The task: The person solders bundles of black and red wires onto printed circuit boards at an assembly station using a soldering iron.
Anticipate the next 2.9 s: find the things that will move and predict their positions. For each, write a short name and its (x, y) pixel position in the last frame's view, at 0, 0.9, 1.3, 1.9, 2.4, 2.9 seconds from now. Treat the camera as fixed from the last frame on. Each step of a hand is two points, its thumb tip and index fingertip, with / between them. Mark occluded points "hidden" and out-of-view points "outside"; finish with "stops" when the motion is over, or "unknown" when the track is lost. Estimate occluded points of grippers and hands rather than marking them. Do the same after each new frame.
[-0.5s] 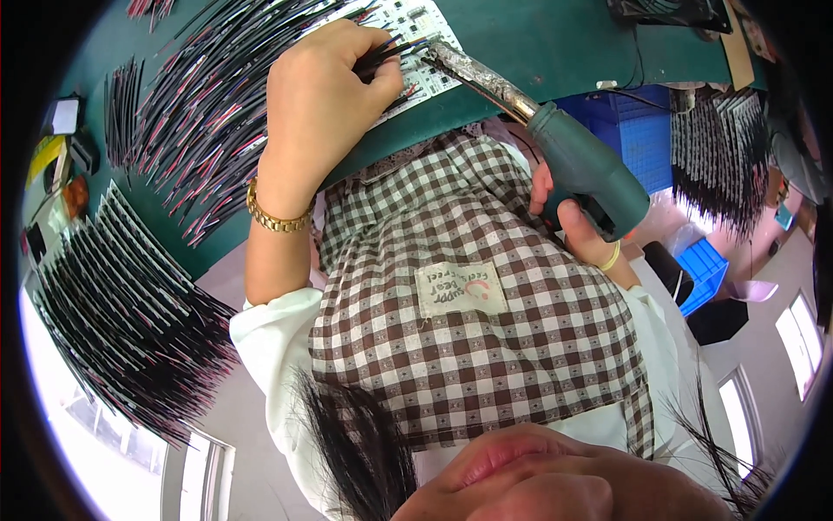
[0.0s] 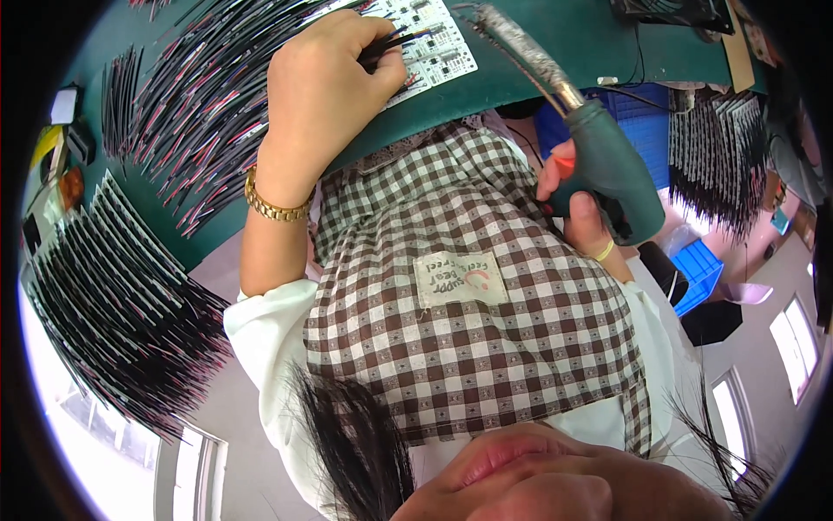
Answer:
green soldering gun: (592, 133) (595, 134) (579, 142) (559, 141) (556, 147) (563, 154)
small bunch of black wires: (388, 43) (386, 53) (397, 63) (393, 64) (359, 78) (380, 70)
left hand: (388, 47)/(384, 30) (420, 48)/(402, 42) (410, 62)/(403, 54) (404, 67)/(394, 57) (372, 89)/(360, 72) (390, 79)/(383, 63)
right hand: (572, 204)/(552, 144) (576, 199)/(557, 141) (572, 215)/(552, 155) (553, 209)/(543, 165) (540, 215)/(529, 181) (552, 219)/(540, 190)

